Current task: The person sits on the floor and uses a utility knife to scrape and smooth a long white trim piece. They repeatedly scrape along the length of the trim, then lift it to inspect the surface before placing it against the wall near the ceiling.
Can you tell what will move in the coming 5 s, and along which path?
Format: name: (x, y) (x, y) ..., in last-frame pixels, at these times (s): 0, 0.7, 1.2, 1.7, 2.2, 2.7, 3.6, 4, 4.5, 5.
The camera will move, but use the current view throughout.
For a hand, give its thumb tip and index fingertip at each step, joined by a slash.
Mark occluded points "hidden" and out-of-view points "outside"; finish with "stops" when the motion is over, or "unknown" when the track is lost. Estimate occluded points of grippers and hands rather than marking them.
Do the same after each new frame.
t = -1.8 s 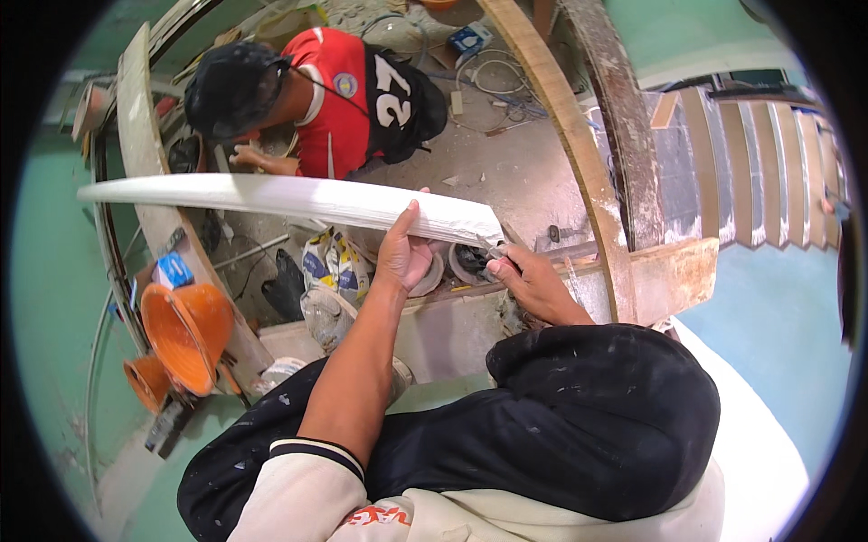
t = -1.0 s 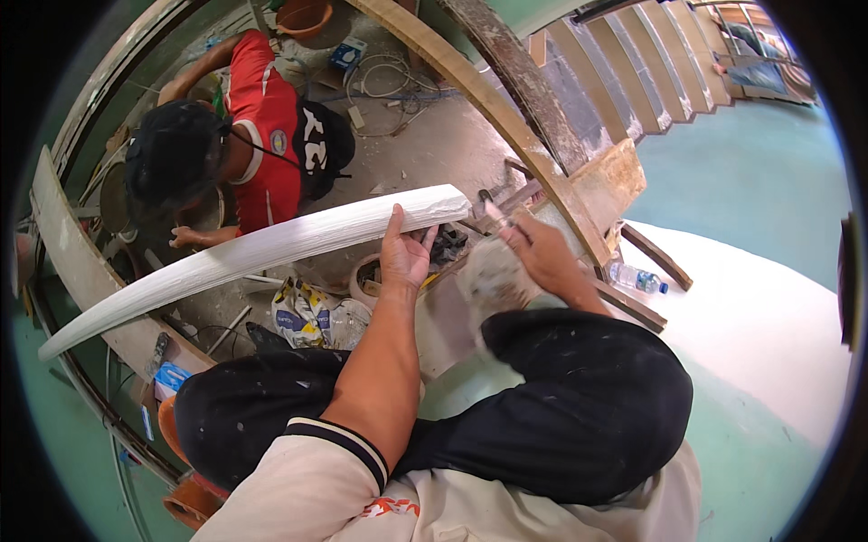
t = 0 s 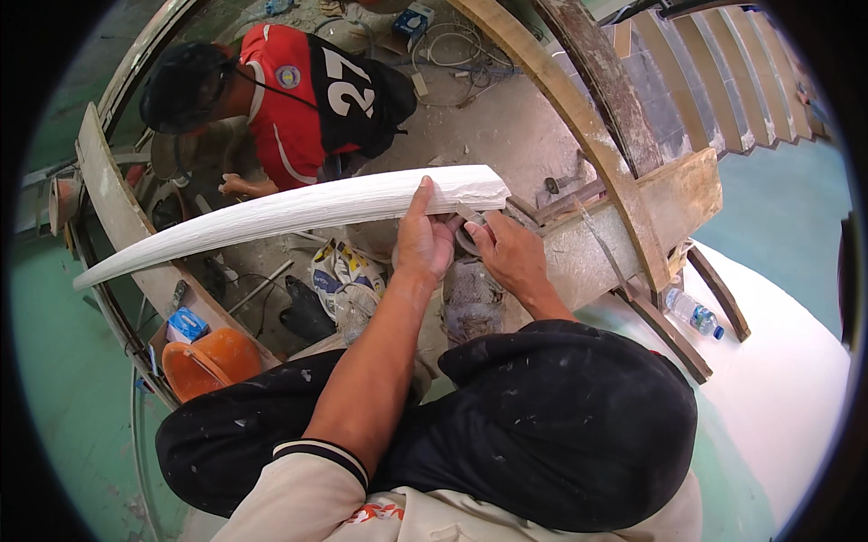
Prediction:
utility knife: (477, 221) (476, 220) (468, 216) (489, 215) (542, 213) (521, 212) (481, 218) (471, 218) (486, 220) (520, 213)
right hand: (473, 229)/(492, 230) (473, 226)/(490, 229) (465, 227)/(484, 228) (487, 223)/(503, 226) (517, 220)/(530, 227) (500, 219)/(515, 223) (478, 224)/(495, 226) (470, 226)/(485, 226) (482, 226)/(499, 228) (501, 222)/(516, 228)

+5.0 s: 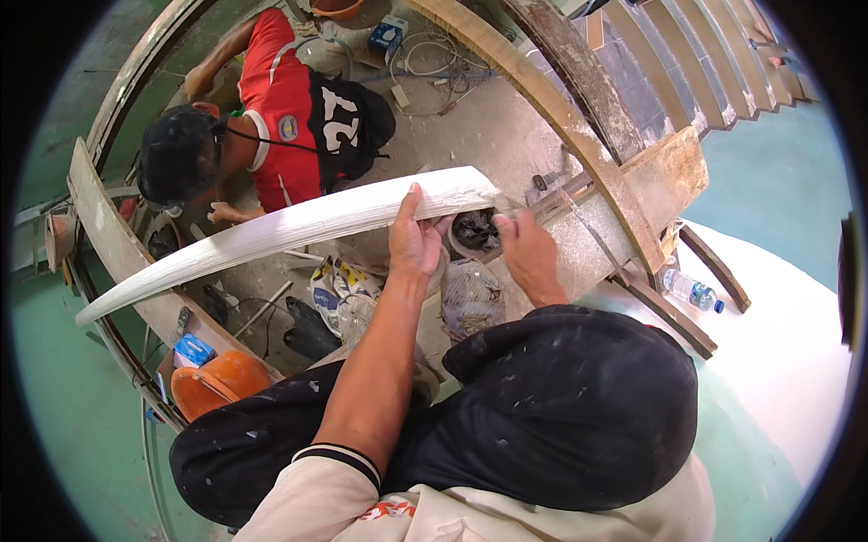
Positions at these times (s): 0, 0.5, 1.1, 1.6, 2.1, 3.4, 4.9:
utility knife: (509, 211) (488, 221) (477, 222) (543, 199) (466, 175) (483, 176) (465, 180)
right hand: (491, 222)/(507, 226) (481, 226)/(498, 228) (480, 224)/(496, 230) (530, 202)/(539, 204) (472, 174)/(481, 160) (485, 179)/(494, 166) (475, 178)/(484, 167)

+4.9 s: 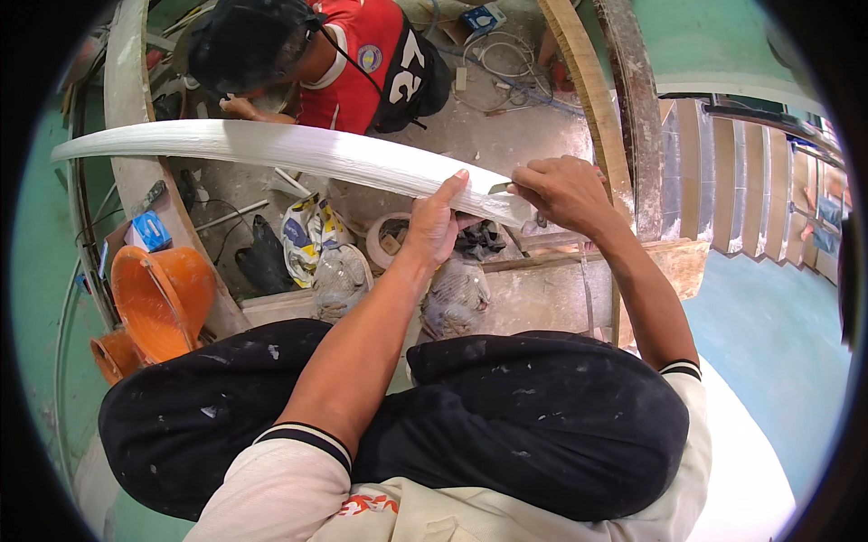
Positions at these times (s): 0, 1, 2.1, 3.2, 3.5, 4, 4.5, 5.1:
long white trim piece: (296, 146) (263, 145) (299, 150) stops
utility knife: (509, 188) (544, 214) (530, 247) (488, 229) (518, 245) (491, 231) (520, 238) (507, 237)
right hand: (520, 192)/(532, 186) (546, 212)/(560, 209) (514, 256)/(516, 253) (479, 238)/(492, 242) (502, 251)/(511, 256) (485, 241)/(494, 241) (503, 243)/(512, 247) (502, 245)/(511, 250)

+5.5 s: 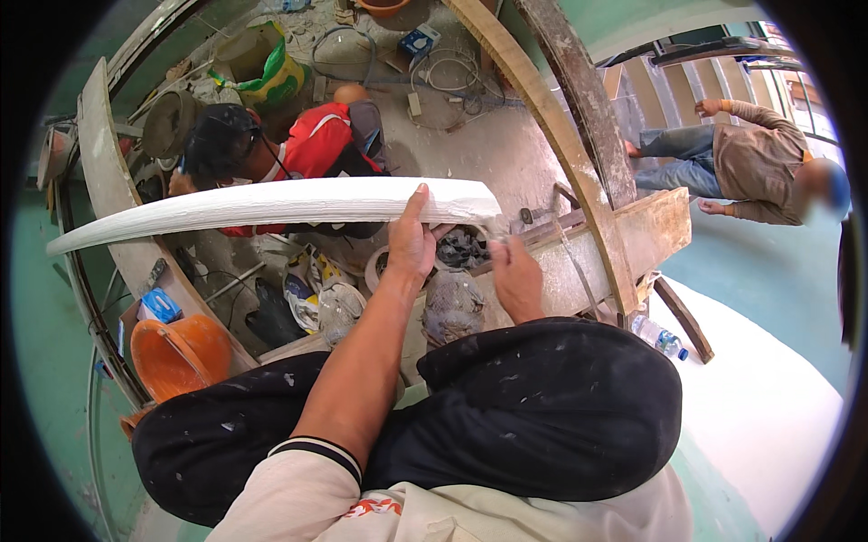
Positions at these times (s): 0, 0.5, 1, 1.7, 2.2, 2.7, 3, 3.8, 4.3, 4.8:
utility knife: (499, 236) (478, 236) (502, 235) (485, 234) (512, 229) (551, 198) (474, 186) (514, 192) (508, 197) (513, 211)
right hand: (493, 243)/(502, 248) (472, 243)/(482, 244) (491, 242)/(501, 250) (483, 246)/(494, 247) (494, 235)/(504, 241) (544, 208)/(547, 205) (484, 185)/(487, 177) (519, 194)/(524, 189) (514, 198)/(519, 194) (518, 212)/(523, 210)

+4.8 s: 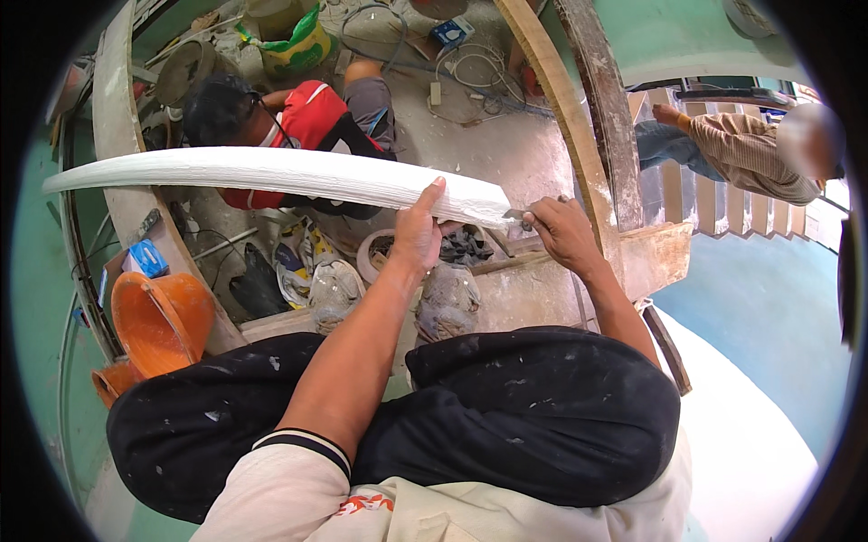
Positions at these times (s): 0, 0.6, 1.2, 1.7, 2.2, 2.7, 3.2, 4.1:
long white trim piece: (282, 169) (282, 163) (287, 166) (302, 166) (276, 172) (173, 172) (156, 171) (240, 145)
utility knife: (522, 215) (526, 226) (494, 220) (646, 256) (587, 264) hidden hidden hidden
left hand: (438, 178)/(446, 179) (438, 173)/(445, 172) (418, 173)/(435, 174) (394, 170)/(405, 168) (366, 170)/(381, 166) (396, 174)/(408, 169) (344, 204)/(352, 205) (150, 160)/(168, 155)
right hand: (527, 218)/(532, 217) (528, 228)/(533, 227) (487, 234)/(505, 222) (639, 257)/(651, 250) (575, 271)/(586, 269) (368, 194)/(358, 136) (367, 199)/(360, 151) (608, 234)/(614, 196)

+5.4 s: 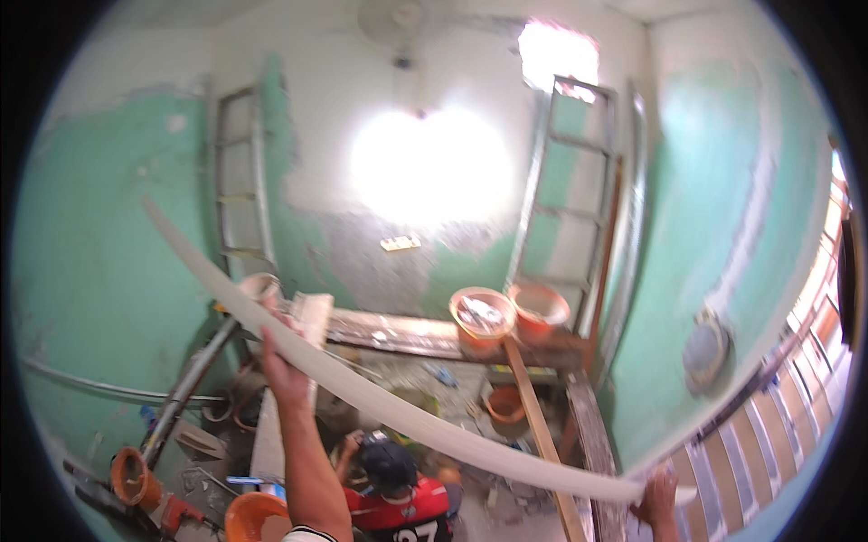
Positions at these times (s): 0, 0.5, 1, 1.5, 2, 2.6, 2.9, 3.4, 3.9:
long white trim piece: (387, 408) (223, 242) (161, 211) (152, 278) (88, 227) (232, 319) (283, 384) (379, 124) hidden
left hand: (260, 330)/(268, 310) (188, 171)/(205, 189) (174, 66)/(196, 103) (263, 37)/(272, 87) (313, 41)/(305, 69) (429, 71)/(562, 162) (580, 161)/(619, 292) (583, 93)/(617, 198) (618, 83)/(637, 154)
right hand: (630, 509)/(649, 479) (624, 464)/(637, 431) (617, 422)/(621, 378) (567, 408)/(569, 353) (502, 394)/(523, 303) (567, 389)/(585, 326) (579, 364)/(588, 315) (670, 144)/(666, 99) unknown

